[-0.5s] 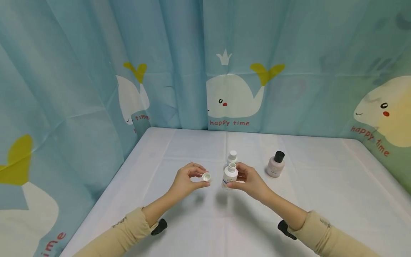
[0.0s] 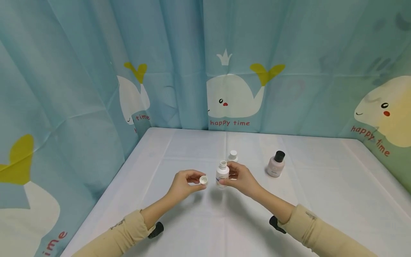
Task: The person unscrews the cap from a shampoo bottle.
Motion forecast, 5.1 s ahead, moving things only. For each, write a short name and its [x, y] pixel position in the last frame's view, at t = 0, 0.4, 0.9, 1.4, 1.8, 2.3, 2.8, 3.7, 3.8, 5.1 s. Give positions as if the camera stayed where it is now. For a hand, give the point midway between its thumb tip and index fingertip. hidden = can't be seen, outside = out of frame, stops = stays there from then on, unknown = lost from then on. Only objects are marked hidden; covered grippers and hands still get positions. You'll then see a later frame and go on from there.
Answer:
small white shampoo bottle: [222, 174] [215, 173] [206, 166] [201, 161] stops
small white bottle cap: [203, 180] [201, 186] [197, 189] [196, 193] stops
left hand: [206, 183] [202, 189] [199, 193] [198, 196] [196, 196] [196, 197] [196, 197] [195, 198] [195, 198] [188, 189]
right hand: [220, 175] [213, 174] [204, 168] [201, 161] [199, 162] [198, 162] [198, 162] [198, 163] [198, 163] [207, 172]

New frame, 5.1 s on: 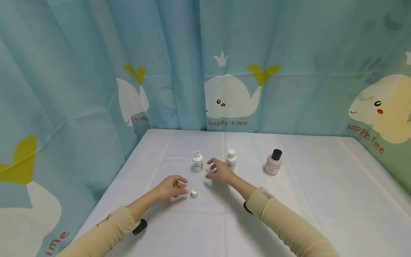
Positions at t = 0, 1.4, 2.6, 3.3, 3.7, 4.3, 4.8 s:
left hand: [187, 188] [199, 174] [227, 153] [237, 145] [237, 144] [236, 149] [235, 153]
right hand: [206, 171] [230, 180] [246, 176] [243, 163] [239, 158] [234, 160] [230, 162]

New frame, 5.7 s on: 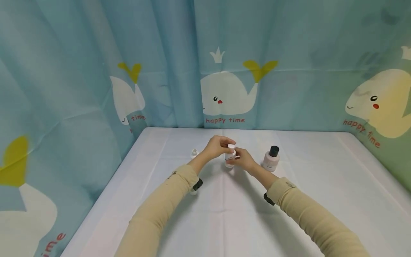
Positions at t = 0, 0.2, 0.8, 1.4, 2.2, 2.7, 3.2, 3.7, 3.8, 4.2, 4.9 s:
small white shampoo bottle: [230, 158] [231, 159] [231, 162] [234, 171] [238, 174] [239, 179] [238, 187] [241, 186] [242, 185] [242, 182] [244, 168]
small white bottle cap: [231, 147] [232, 147] [233, 151] [232, 159] [231, 161] [232, 164] [232, 171] [233, 174] [233, 173] [233, 171] [234, 155]
left hand: [235, 147] [236, 147] [237, 151] [236, 159] [235, 162] [234, 164] [236, 170] [236, 176] [237, 175] [236, 174] [238, 155]
right hand: [228, 158] [228, 158] [228, 163] [230, 171] [233, 173] [235, 177] [234, 185] [236, 186] [236, 185] [236, 182] [237, 166]

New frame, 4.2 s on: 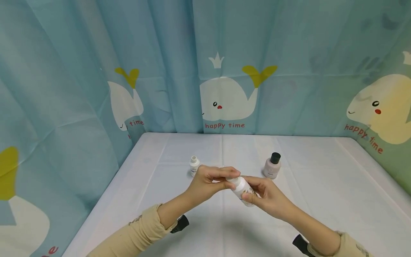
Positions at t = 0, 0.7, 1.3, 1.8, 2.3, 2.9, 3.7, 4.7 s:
small white shampoo bottle: [243, 191] [245, 175] [244, 174] [245, 183] [247, 183] [247, 177] stops
small white bottle cap: [233, 180] [235, 163] [233, 159] [233, 172] [235, 172] [236, 164] [235, 160] [236, 160]
left hand: [236, 182] [239, 162] [240, 158] [238, 171] [238, 172] [239, 165] [238, 162] [231, 153]
right hand: [237, 190] [237, 174] [238, 170] [239, 182] [240, 181] [241, 175] stops

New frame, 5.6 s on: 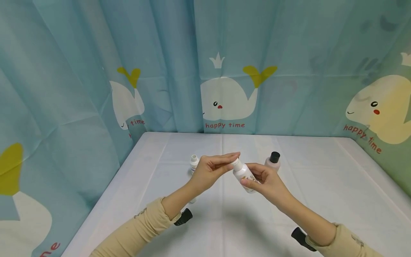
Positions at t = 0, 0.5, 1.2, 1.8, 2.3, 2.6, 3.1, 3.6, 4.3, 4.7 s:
small white bottle cap: [236, 164] [235, 163] [233, 160] [231, 158] [232, 158] [233, 157] [231, 159] stops
left hand: [236, 162] [235, 164] [236, 160] [238, 157] [233, 148] [232, 155] [232, 159] [232, 160] [229, 155] [232, 155]

